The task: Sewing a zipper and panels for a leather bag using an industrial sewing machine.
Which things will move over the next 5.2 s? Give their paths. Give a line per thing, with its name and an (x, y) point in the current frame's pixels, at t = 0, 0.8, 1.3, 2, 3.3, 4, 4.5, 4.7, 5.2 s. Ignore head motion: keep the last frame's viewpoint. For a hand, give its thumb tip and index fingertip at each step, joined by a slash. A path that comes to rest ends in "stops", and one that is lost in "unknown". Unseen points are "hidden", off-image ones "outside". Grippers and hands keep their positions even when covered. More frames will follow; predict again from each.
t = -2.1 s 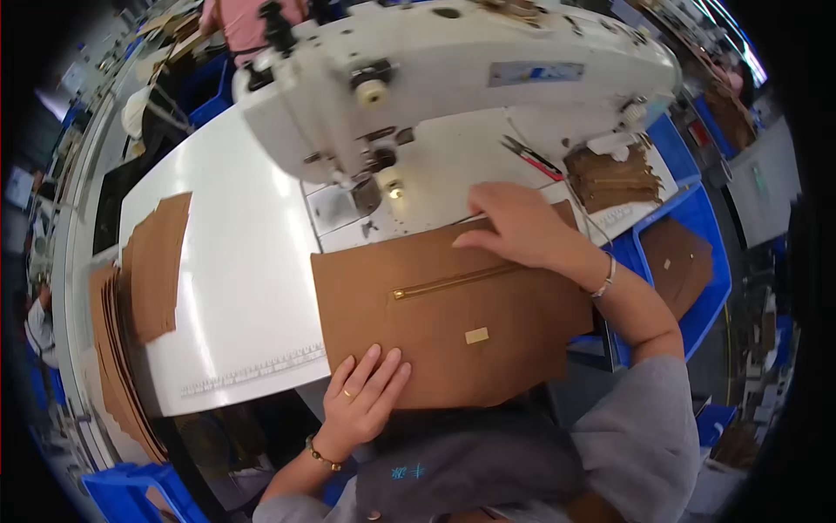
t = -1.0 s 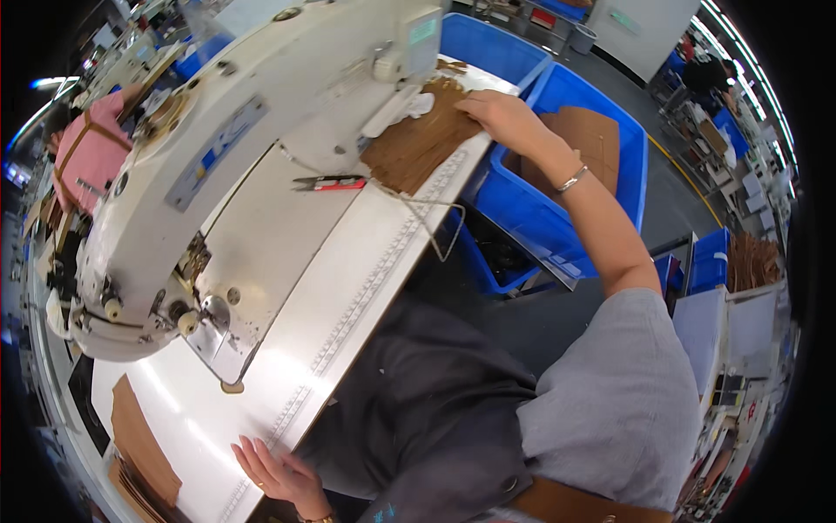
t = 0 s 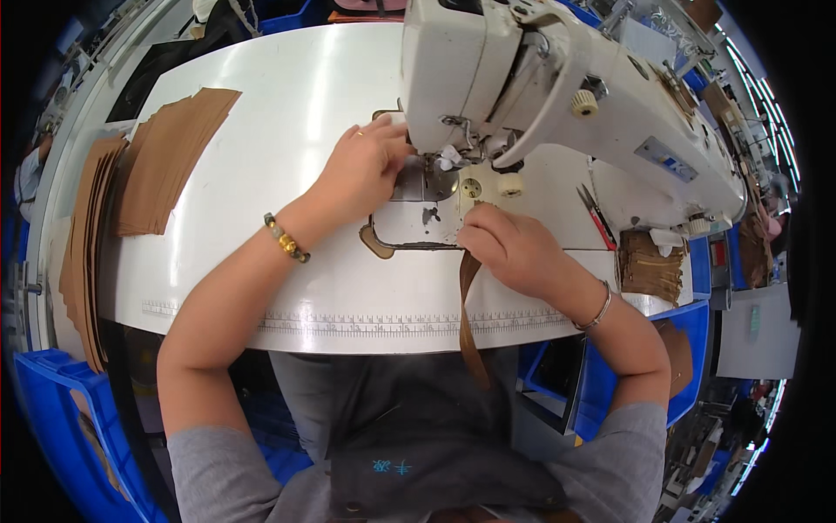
brown zipper with gold teeth: (466, 298) (449, 284) (449, 283) (447, 283) (459, 331) (428, 289) (427, 289) (431, 281) (437, 264)
small brown fabric lining piece: (183, 157) (183, 157) (186, 144) (201, 160) (388, 264) (452, 273) (455, 276) (458, 277) (470, 270)
left hand: (385, 173)/(409, 153) (392, 182)/(407, 152) (170, 161)/(164, 169) (171, 163)/(193, 151) (361, 284)/(354, 207) (386, 242)/(399, 234) (399, 238)/(417, 207) (401, 236)/(419, 195) (398, 242)/(419, 194)
right hand: (475, 251)/(468, 240) (456, 258)/(443, 234) (453, 252)/(438, 230) (452, 252)/(439, 232) (460, 301)/(431, 274) (447, 251)/(433, 208) (440, 253)/(431, 217) (446, 248)/(440, 220) (454, 223)/(450, 210)

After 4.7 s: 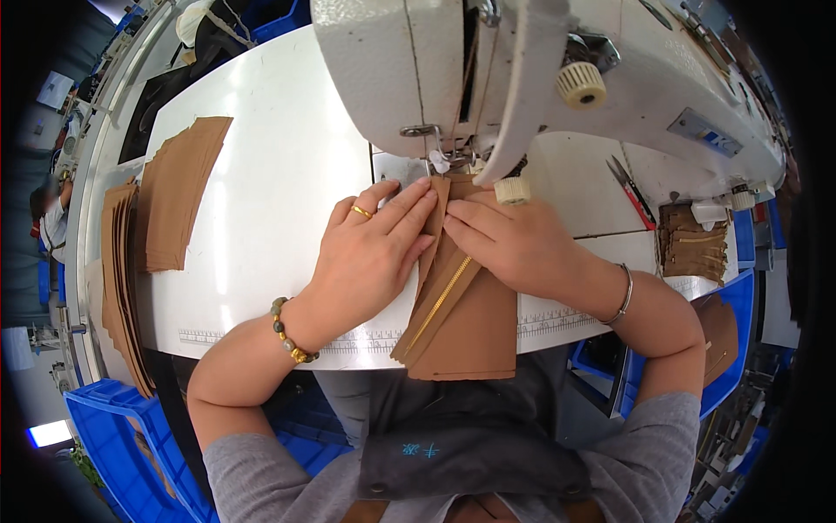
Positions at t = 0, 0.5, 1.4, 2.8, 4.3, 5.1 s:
brown zipper with gold teeth: (452, 285) (458, 266) (458, 261) (519, 390) (462, 275) (457, 278)
small brown fabric lining piece: (475, 285) (489, 275) (481, 271) (474, 258) (476, 274) (479, 274)
left hand: (418, 239)/(430, 194) (415, 245)/(429, 193) (405, 224)/(430, 180) (451, 348)/(438, 220) (450, 303)/(426, 207) (449, 305)/(425, 217)
right hand: (466, 247)/(456, 218) (473, 219)/(466, 205) (476, 207)/(457, 187) (491, 369)/(469, 331) (465, 248)/(451, 221) (451, 249)/(446, 220)

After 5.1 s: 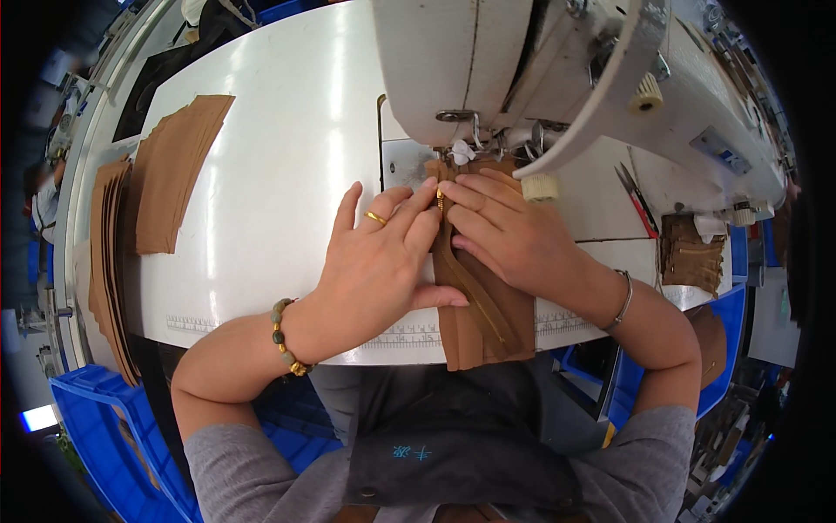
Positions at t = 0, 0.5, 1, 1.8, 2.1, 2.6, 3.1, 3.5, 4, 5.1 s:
brown zipper with gold teeth: (461, 275) (457, 271) (453, 271) (464, 266) (466, 268) (472, 258) (476, 254) (471, 258) (463, 258) (460, 258)
small brown fabric lining piece: (489, 272) (486, 270) (482, 257) (490, 254) (491, 252) (495, 271) (495, 265) (499, 253) (501, 254) (494, 261)
left hand: (451, 301)/(433, 210) (447, 303)/(429, 211) (454, 309)/(434, 218) (458, 309)/(440, 211) (458, 306)/(442, 214) (461, 291)/(448, 202) (459, 285)/(449, 198) (453, 353)/(468, 288) (444, 341)/(465, 306) (457, 360)/(463, 314)
right hand: (456, 244)/(454, 214) (460, 254)/(465, 213) (469, 279)/(472, 194) (477, 274)/(475, 192) (479, 272)/(477, 187) (490, 259)/(485, 173) (491, 248)/(485, 173) (495, 337)/(487, 324) (482, 358)/(484, 337) (459, 275)/(451, 213)

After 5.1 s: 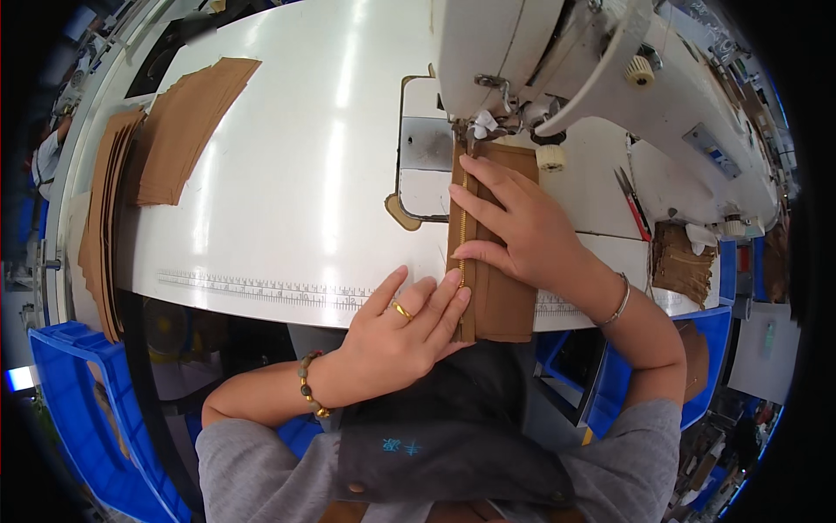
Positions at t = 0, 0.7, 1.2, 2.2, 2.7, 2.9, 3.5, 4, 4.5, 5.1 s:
brown zipper with gold teeth: (464, 235) (476, 229) (468, 233) (456, 259) (455, 260) (455, 251) (461, 241) stops
small brown fabric lining piece: (496, 242) (498, 240) (492, 244) (522, 315) (524, 317) (522, 317) (533, 313) hidden hidden hidden
large brown bag panel with zipper slot: hidden (93, 213) (76, 228) (416, 308) (414, 301) (411, 295) (419, 251) stops
left hand: (451, 339)/(462, 289) (104, 246)/(101, 245) (61, 219)/(57, 204) (444, 242)/(456, 180) (439, 210)/(457, 164) (436, 202)/(454, 158) (439, 147)/(431, 129) unknown
right hand: (461, 253)/(460, 191) (473, 273)/(469, 187) (464, 278)/(464, 192) (474, 249)/(463, 196) (483, 245)/(471, 195) (482, 247)/(472, 194) (479, 253)/(458, 199) (481, 249)/(462, 202) (486, 253)/(465, 202) (487, 249)/(474, 203)

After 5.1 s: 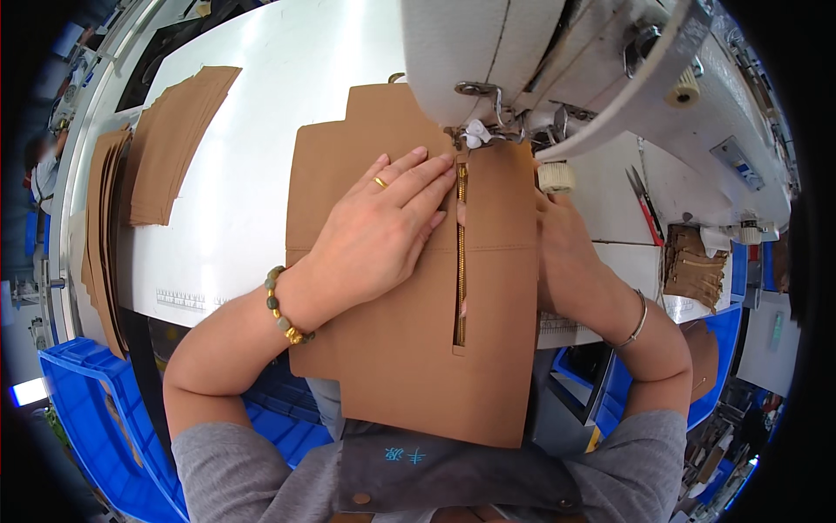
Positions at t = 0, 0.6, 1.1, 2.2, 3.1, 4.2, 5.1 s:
small brown fabric lining piece: hidden (537, 328) (534, 316) (539, 300) (539, 301) (541, 273) (538, 311)
left hand: (431, 214)/(451, 169) (435, 208)/(449, 171) (440, 216)/(449, 173) (446, 213)/(451, 169) (445, 209)/(450, 167) (442, 215)/(453, 175) (446, 234)/(455, 185)
right hand: (488, 260)/(472, 212) (490, 259)/(473, 211) (476, 219)/(498, 176) (473, 224)/(478, 165) (473, 222)/(482, 166) (533, 153)/(528, 138) (467, 232)/(469, 184)

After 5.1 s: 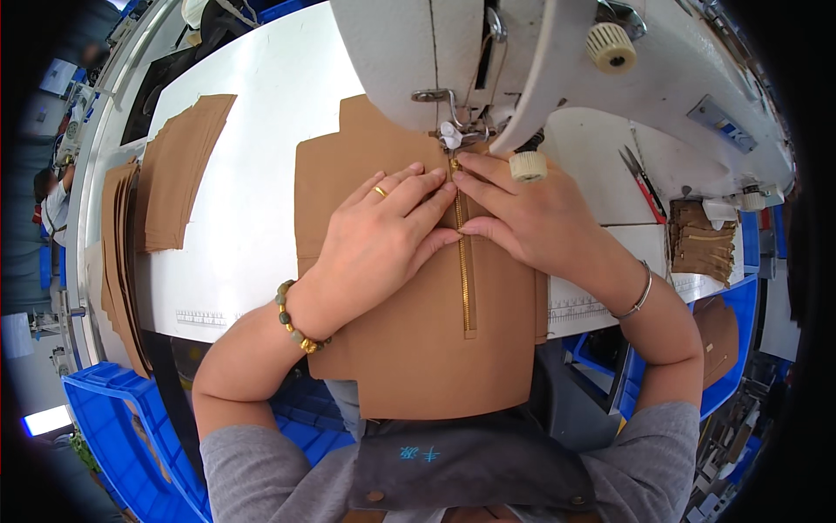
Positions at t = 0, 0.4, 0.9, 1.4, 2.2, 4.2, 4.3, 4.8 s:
brown zipper with gold teeth: (465, 248) (464, 242) (465, 232) (466, 227) stops
small brown fabric lining piece: (541, 301) (541, 295) (543, 286) (544, 284) (543, 289) (541, 241) stops
large brown bag panel with zipper slot: (419, 255) (420, 248) (419, 242) (419, 237) stops
left hand: (445, 234)/(449, 185) (448, 230)/(451, 177) (449, 219)/(451, 168) (447, 213)/(449, 162) (454, 348)/(454, 251) (425, 358)/(460, 317) (425, 358)/(459, 317) (465, 384)/(454, 318)
right hand: (466, 230)/(462, 183) (467, 225)/(461, 170) (469, 213)/(462, 159) (471, 207)/(467, 161) (492, 222)/(506, 189) (489, 345)/(473, 330) (488, 345)/(474, 331) (546, 327)/(559, 313)

